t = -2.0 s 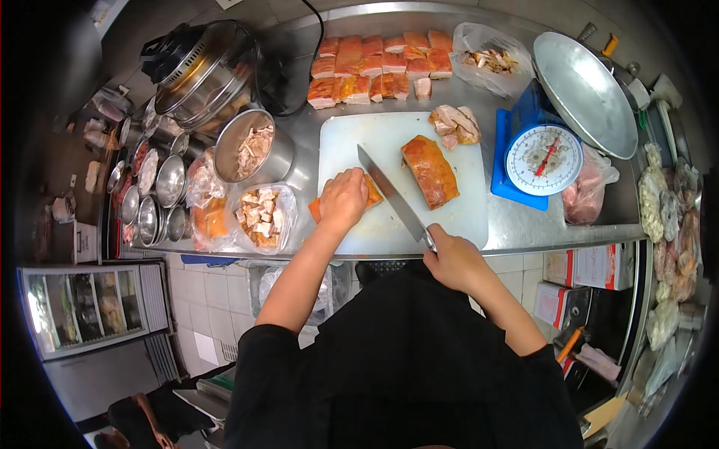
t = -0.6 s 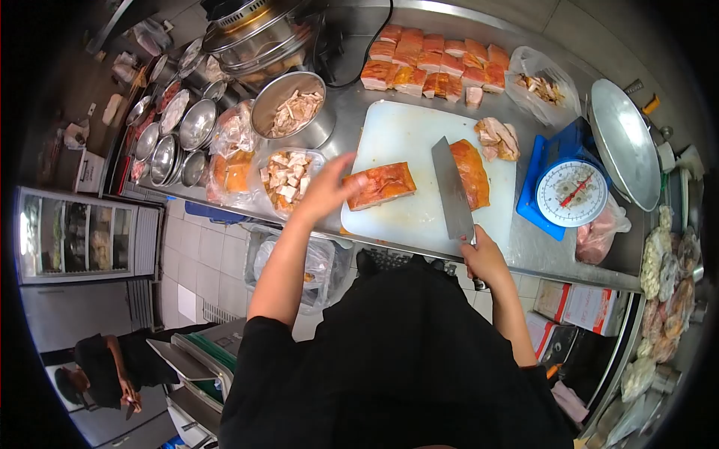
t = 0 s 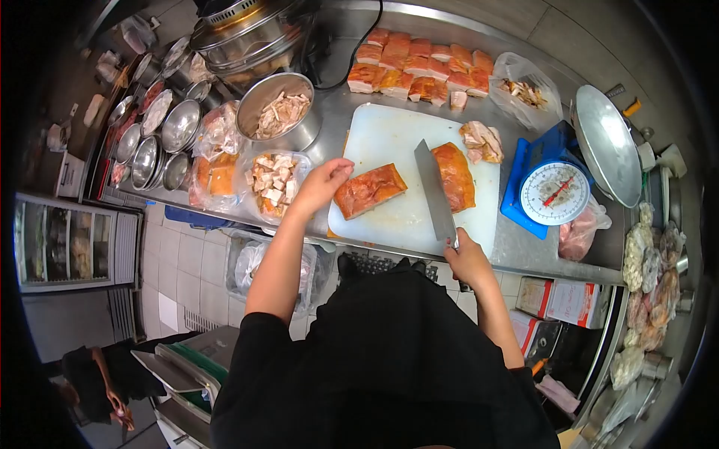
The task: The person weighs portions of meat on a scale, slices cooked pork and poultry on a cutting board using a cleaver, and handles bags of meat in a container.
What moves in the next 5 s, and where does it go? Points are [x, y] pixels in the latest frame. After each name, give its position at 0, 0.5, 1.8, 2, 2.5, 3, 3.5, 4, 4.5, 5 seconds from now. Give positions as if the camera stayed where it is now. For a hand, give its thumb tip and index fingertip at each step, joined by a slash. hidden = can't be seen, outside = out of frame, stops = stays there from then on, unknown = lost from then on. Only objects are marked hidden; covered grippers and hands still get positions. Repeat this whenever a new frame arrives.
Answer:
steel cleaver: [436, 194] [436, 194] [383, 216] [381, 217] [381, 216] [376, 208] [366, 194] [355, 182] [359, 187] [395, 230]
rectangular roast pork belly block: [371, 191] [370, 189] [374, 190] [373, 191] [374, 191] [378, 183] [378, 183] [377, 182] [383, 186] [386, 188]
left hand: [349, 162]/[352, 162] [371, 140]/[390, 157] [353, 185]/[352, 178] [353, 185]/[351, 179] [352, 186]/[349, 179] [353, 191]/[347, 185] [352, 190]/[346, 184] [352, 191]/[347, 183] [356, 193]/[349, 186] [355, 196]/[349, 190]
right hand: [449, 248]/[452, 242] [448, 248]/[453, 240] [409, 278]/[419, 267] [407, 278]/[417, 266] [406, 275]/[416, 264] [401, 267]/[415, 257] [391, 246]/[401, 234] [380, 228]/[387, 216] [381, 227]/[384, 215] [422, 271]/[424, 260]

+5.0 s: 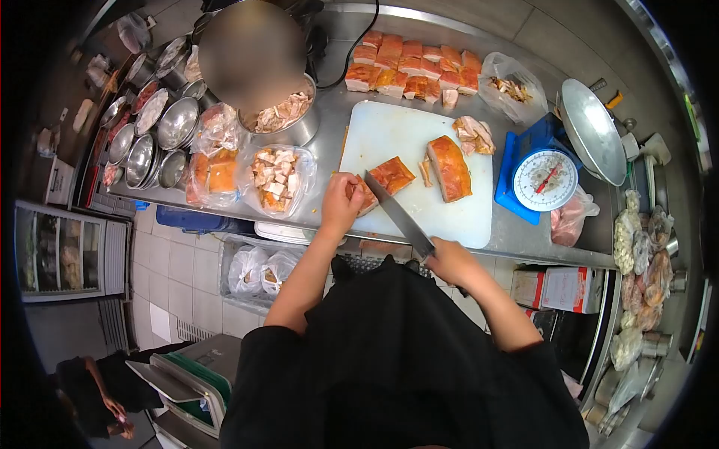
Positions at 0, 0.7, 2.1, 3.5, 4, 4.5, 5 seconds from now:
steel cleaver: [400, 217] [491, 210] [501, 216] [495, 207] stops
rectangular roast pork belly block: [390, 177] [409, 157] [602, 136] [491, 95] [482, 96] [474, 104] [474, 104]
small pale pork cube: [449, 99] [449, 99] [449, 99] hidden hidden [448, 99] [432, 97]
left hand: [359, 186]/[354, 180] [422, 157]/[411, 133] [617, 120]/[607, 97] [495, 89]/[484, 83] [484, 104]/[482, 81] [469, 90]/[467, 81] [455, 91]/[457, 93]
right hand: [429, 255]/[429, 244] [500, 262]/[500, 253] [510, 264]/[509, 249] [501, 261]/[507, 247] stops

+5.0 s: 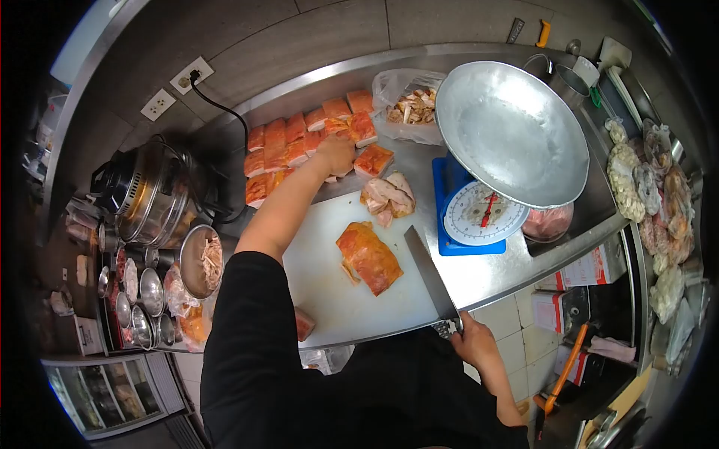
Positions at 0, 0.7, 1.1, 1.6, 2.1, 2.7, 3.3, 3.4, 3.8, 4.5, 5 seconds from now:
square roast pork end piece: [303, 324] [303, 324] [303, 324] [303, 324] [303, 324] [300, 312] [299, 295] [302, 291] [276, 264] [277, 250] [277, 250]
left hand: [346, 159]/[352, 157] [391, 157]/[362, 155] [373, 145]/[352, 143] [342, 169]/[340, 153] [275, 328]/[261, 313] [294, 318]/[281, 295] [279, 297]/[282, 293] [285, 296]/[283, 296] [280, 273]/[268, 263] [340, 258]/[331, 246] [330, 256]/[328, 248]

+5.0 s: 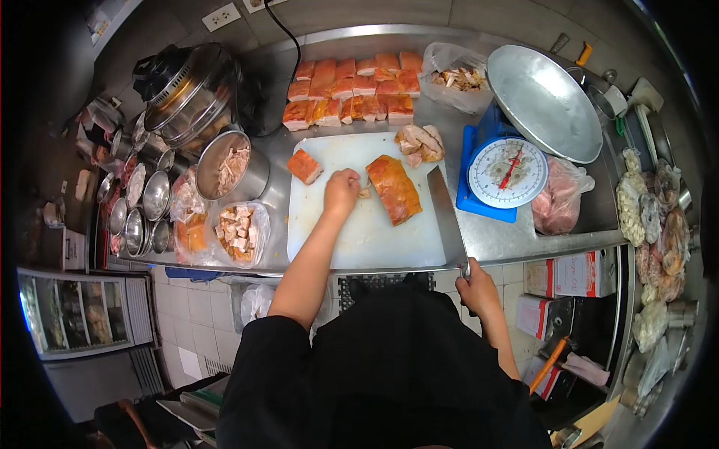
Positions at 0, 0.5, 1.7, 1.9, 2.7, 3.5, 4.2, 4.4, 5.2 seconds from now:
steel cleaver: [447, 219] [447, 217] [374, 208] [370, 221] [465, 230] [426, 209] [400, 198] [393, 202] [399, 205]
large golden roast pork slab: [393, 190] [393, 190] [393, 190] [393, 190] [393, 190] [373, 215] [380, 214] [380, 215] [375, 210]
short pork trimming: [363, 192] hidden hidden [331, 199] [383, 139] [394, 161] stops
left hand: [357, 180]/[356, 174] [372, 184]/[367, 180] [334, 215]/[336, 205] [331, 204]/[328, 194] [385, 143]/[382, 143] [352, 185]/[348, 177] [364, 182]/[364, 176] [364, 182]/[365, 177] [347, 171]/[346, 174]
right hand: [459, 278]/[464, 264] [459, 277]/[465, 263] [390, 256]/[400, 248] [391, 268]/[400, 258] [466, 288]/[469, 282] [447, 257]/[455, 248] [433, 246]/[440, 236] [426, 245]/[434, 236] [428, 251]/[433, 243]

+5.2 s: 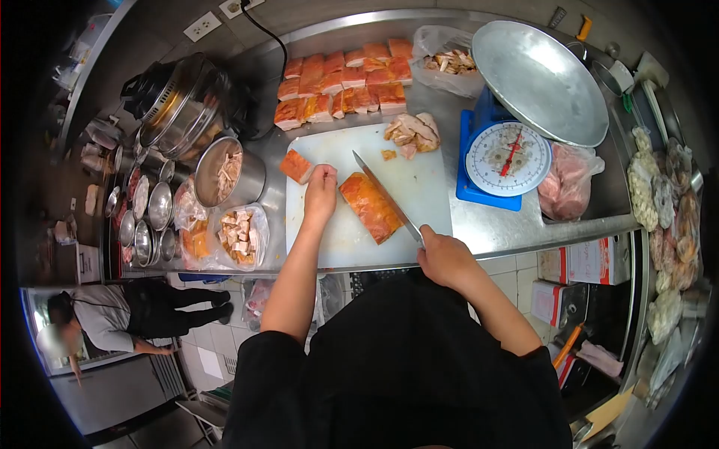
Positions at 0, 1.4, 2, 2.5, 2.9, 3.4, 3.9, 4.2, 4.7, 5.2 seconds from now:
steel cleaver: [390, 201] [379, 190] [359, 168] [359, 171] [360, 171] [371, 186] [393, 194] [407, 188] [417, 188] [421, 188]
large golden roast pork slab: [370, 207] [377, 213] [378, 211] [379, 213] [378, 214] [378, 213] [376, 213] [372, 213] [329, 214] [347, 207]
left hand: [337, 169]/[337, 171] [359, 181]/[358, 173] [361, 183]/[361, 173] [361, 183]/[359, 174] [360, 183]/[358, 174] [360, 183]/[359, 174] [359, 180]/[356, 171] [380, 200]/[358, 167] [325, 220]/[323, 191] [334, 233]/[334, 181]
right hand: [422, 249]/[428, 240] [417, 230]/[421, 221] [394, 204]/[395, 193] [395, 205]/[396, 198] [388, 212]/[394, 206] [399, 226]/[404, 219] [424, 229]/[424, 226] [434, 231]/[439, 222] [444, 243]/[451, 228] [444, 244]/[453, 229]

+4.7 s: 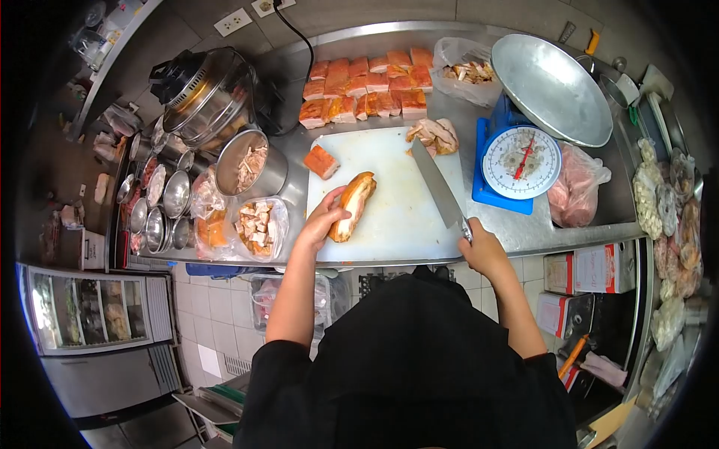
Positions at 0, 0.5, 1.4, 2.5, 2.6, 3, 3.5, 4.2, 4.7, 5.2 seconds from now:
steel cleaver: [437, 185] [441, 185] [414, 209] [398, 191] [408, 206] [410, 189] [431, 189] [431, 190] [410, 205] [382, 218]
large golden roast pork slab: [352, 207] [371, 198] [370, 210] [370, 210] [369, 212] [368, 208] [382, 194] [377, 199] stops
left hand: [349, 211]/[346, 185] [359, 222]/[361, 173] [388, 192]/[387, 185] [388, 193]/[386, 186] [389, 193]/[386, 186] [387, 192]/[382, 181] [394, 199]/[377, 174] [367, 152]/[393, 166] [355, 152]/[376, 162] [358, 198]/[359, 191]
right hand: [462, 238]/[468, 225] [462, 239]/[469, 226] [447, 266]/[458, 253] [421, 233]/[430, 221] [426, 249]/[435, 236] [437, 235]/[445, 225] [452, 241]/[460, 230] [448, 245]/[458, 234] [437, 272]/[447, 256] [413, 279]/[424, 261]

